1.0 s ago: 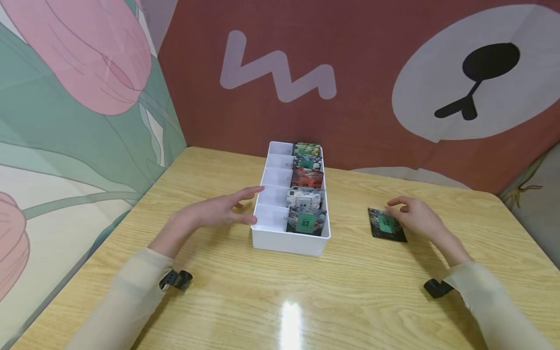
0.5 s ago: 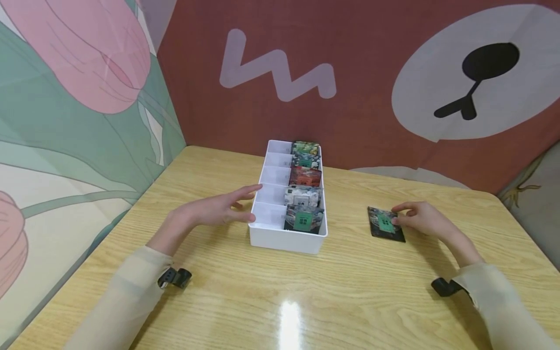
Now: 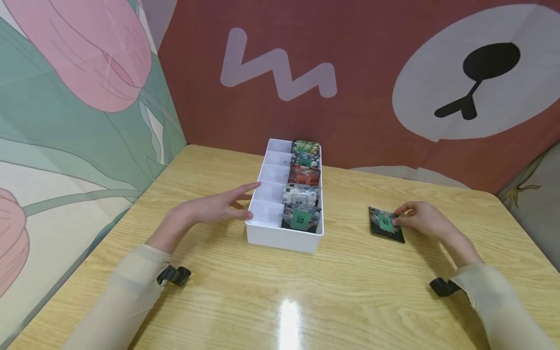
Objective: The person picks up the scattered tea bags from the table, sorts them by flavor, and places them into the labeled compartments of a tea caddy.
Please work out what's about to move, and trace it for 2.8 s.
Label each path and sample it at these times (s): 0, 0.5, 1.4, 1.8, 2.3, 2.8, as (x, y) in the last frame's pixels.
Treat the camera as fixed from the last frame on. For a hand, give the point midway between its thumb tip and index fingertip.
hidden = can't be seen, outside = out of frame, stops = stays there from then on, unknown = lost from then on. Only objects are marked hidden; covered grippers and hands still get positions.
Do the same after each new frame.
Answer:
black and green tea bag: (386, 225) (386, 225) (373, 215) (366, 205) (350, 195) (328, 191)
right hand: (395, 219) (396, 221) (387, 207) (379, 201) (366, 192) (348, 187)

